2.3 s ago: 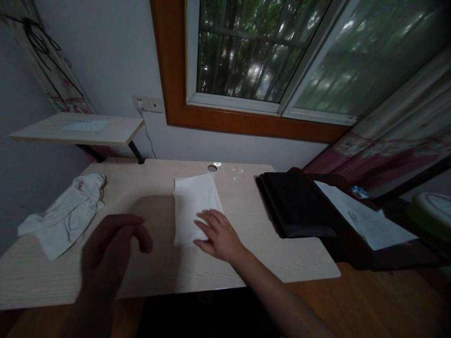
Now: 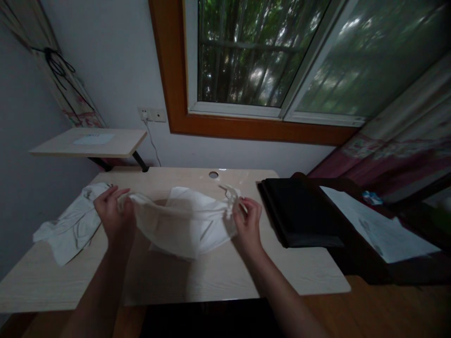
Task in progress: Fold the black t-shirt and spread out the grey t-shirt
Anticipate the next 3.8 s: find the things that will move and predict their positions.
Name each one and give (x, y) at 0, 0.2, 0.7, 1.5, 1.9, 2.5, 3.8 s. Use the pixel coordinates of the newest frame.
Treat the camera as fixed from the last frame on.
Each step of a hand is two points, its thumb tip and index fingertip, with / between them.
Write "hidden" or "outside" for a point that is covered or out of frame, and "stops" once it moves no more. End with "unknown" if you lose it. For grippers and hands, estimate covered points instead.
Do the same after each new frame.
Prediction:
white t-shirt: (190, 222) (192, 217) (191, 217) (191, 244) (194, 248) (192, 246) (197, 209)
left hand: (129, 198)/(127, 190) (181, 236)/(189, 231) (180, 247)/(184, 245) (120, 199)/(120, 196) (144, 218)/(152, 211) (181, 233)/(187, 220) (170, 169)/(170, 165)
right hand: (237, 211)/(241, 202) (212, 238)/(209, 232) (211, 236)/(209, 235) (265, 203)/(259, 201) (240, 220)/(231, 213) (220, 214)/(216, 212) (206, 191)/(203, 194)

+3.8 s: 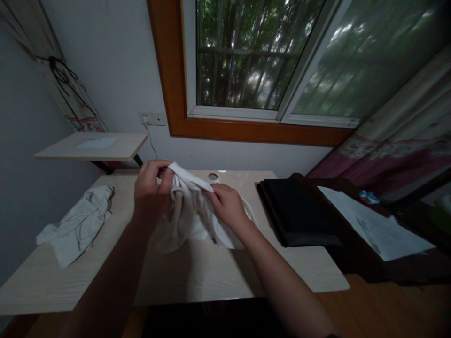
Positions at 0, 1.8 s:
white t-shirt: (196, 208) (198, 219)
left hand: (170, 171)/(170, 167) (168, 204)/(164, 198)
right hand: (205, 191)/(202, 195) (201, 216)/(208, 195)

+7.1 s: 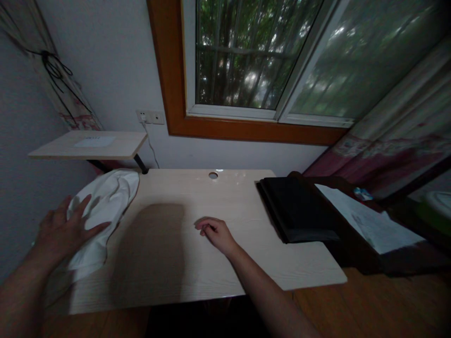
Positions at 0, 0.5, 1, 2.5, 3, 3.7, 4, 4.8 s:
white t-shirt: hidden hidden (99, 214) (91, 225) stops
black t-shirt with pale print: (290, 204) (290, 204) (290, 204) (293, 204) (277, 200) (222, 218) (208, 223) (188, 222)
right hand: (206, 228)/(197, 228) (205, 230)/(196, 231) (258, 205)/(255, 195) (295, 220)/(298, 210) (268, 205)/(274, 191) unknown

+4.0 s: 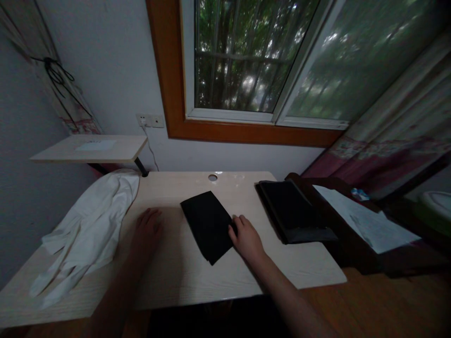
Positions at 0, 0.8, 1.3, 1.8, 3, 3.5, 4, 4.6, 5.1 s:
black t-shirt with pale print: (208, 224) (188, 224) (189, 227) (206, 220) (199, 218) (188, 219) (187, 218) (195, 227) (190, 227)
left hand: (158, 224)/(161, 213) (164, 226)/(167, 225) (163, 229)/(170, 220) (168, 230)/(176, 222) (143, 224)/(149, 220) (116, 227)/(118, 221) (194, 242)/(197, 237) (184, 208)/(185, 208) (141, 192)/(141, 191)
right hand: (231, 226)/(229, 220) (181, 260)/(177, 241) (208, 216)/(206, 219) (255, 218)/(257, 215) (240, 221)/(237, 216) (250, 216)/(248, 211) (251, 217)/(247, 212) (217, 240)/(215, 233) (232, 227)/(231, 226)

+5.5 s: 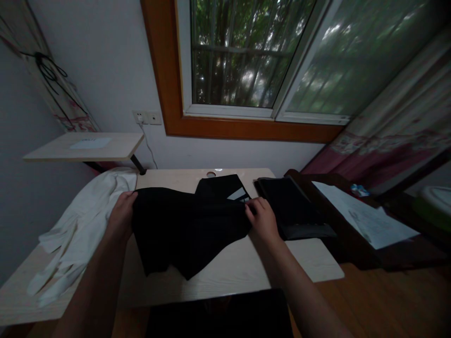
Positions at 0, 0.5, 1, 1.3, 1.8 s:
black t-shirt with pale print: (189, 225) (188, 228) (186, 230) (185, 229) (194, 215)
right hand: (247, 206)/(244, 206) (201, 221)/(200, 207) (203, 221)/(204, 221) (211, 204)/(210, 204) (213, 171)/(210, 171)

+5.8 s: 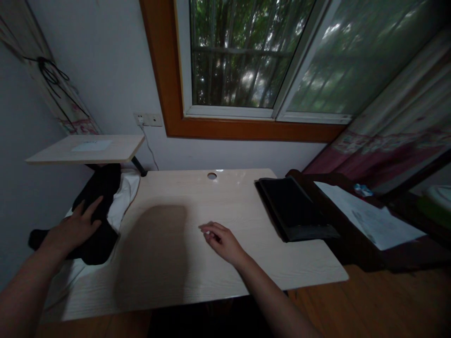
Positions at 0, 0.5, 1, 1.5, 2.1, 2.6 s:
black t-shirt with pale print: hidden (86, 219) (81, 222) (76, 225) stops
right hand: (208, 235)/(200, 231) (207, 236)/(200, 235) (208, 236)/(201, 236) (223, 227)/(215, 223) (278, 209)/(284, 200) (281, 206)/(282, 207)

